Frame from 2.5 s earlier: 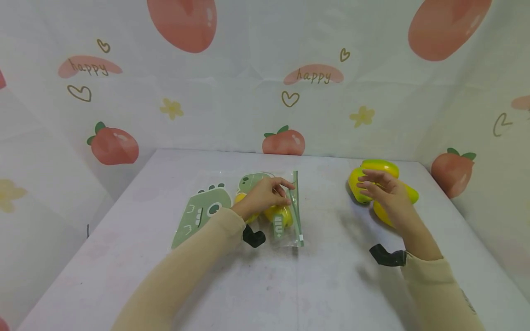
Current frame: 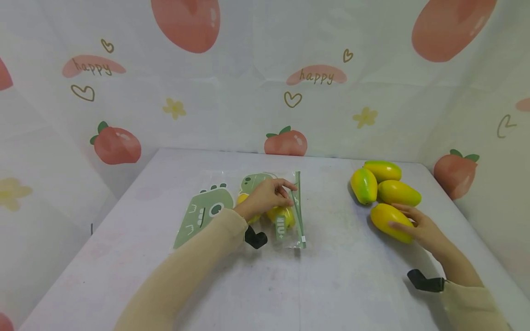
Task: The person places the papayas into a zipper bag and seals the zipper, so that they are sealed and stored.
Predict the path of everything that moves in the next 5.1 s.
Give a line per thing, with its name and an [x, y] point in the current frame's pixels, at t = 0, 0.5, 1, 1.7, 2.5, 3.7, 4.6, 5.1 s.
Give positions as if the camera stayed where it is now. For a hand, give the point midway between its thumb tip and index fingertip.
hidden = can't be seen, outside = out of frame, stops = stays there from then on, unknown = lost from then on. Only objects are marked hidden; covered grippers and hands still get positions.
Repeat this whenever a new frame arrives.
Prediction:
yellow-green papaya: [393, 222] [386, 223] [370, 217] [349, 215] [319, 213] [309, 212] [295, 216] [287, 216]
right hand: [391, 214] [383, 214] [369, 209] [347, 207] [314, 207] [308, 211] [303, 214] [303, 213]

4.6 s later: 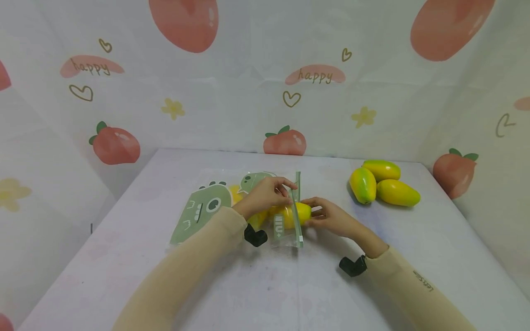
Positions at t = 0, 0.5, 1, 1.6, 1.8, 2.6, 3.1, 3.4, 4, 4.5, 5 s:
yellow-green papaya: [293, 215] [285, 215] [277, 219] stops
right hand: [302, 214] [302, 212] [297, 213] [299, 211] [301, 210] [322, 191] [351, 179] [366, 176] [370, 174] [367, 176] [365, 179]

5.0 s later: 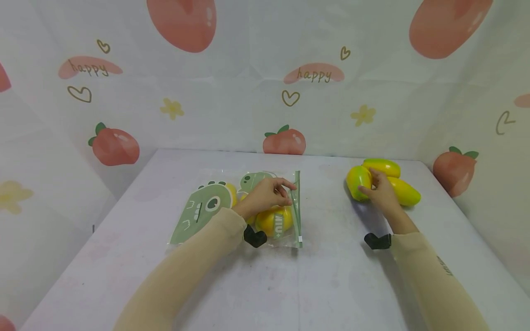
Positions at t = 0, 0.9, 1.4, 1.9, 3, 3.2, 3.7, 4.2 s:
yellow-green papaya: [359, 183] [346, 181] [342, 179] [343, 173] [327, 193] [321, 200] [311, 201] [304, 201]
right hand: [365, 178] [352, 182] [350, 180] [351, 173] [337, 195] [329, 202] [318, 203] [310, 200]

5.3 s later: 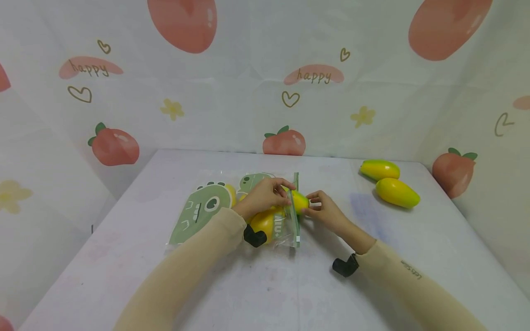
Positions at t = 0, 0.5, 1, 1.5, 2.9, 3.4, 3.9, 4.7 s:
yellow-green papaya: [293, 201] [285, 201] [277, 205] stops
right hand: [303, 204] [295, 203] [292, 204] [294, 204] [382, 160] [416, 164] [415, 181] [405, 193]

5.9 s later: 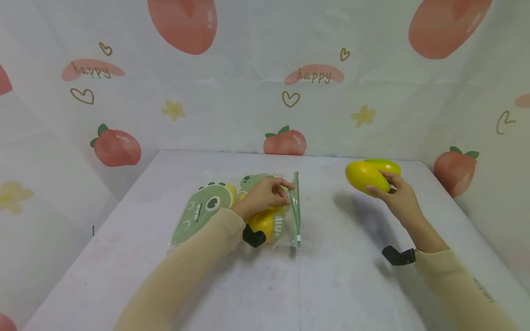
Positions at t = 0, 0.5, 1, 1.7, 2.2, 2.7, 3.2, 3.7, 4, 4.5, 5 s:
yellow-green papaya: [368, 178] [337, 191] [320, 208] [310, 213] [299, 213] [293, 213] [284, 216] [275, 218] stops
right hand: [375, 178] [341, 191] [322, 210] [312, 213] [306, 210] [307, 213] [301, 217] [297, 217] [297, 217] [308, 207] [340, 176]

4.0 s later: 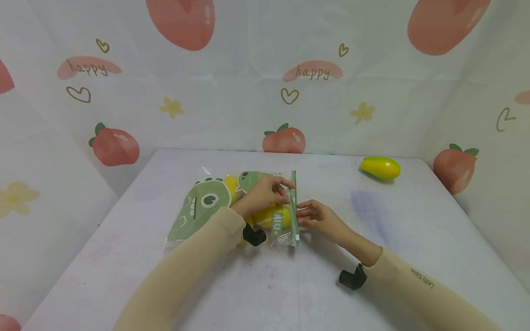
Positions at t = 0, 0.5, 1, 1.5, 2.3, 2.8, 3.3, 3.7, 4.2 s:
yellow-green papaya: [381, 167] [381, 167] [381, 167] [381, 167] [380, 167] [380, 171] [378, 172] [369, 168] [348, 160]
right hand: [296, 215] [308, 205] [340, 174] [377, 154] [393, 161] [391, 164] [384, 168] [375, 165] [354, 158]

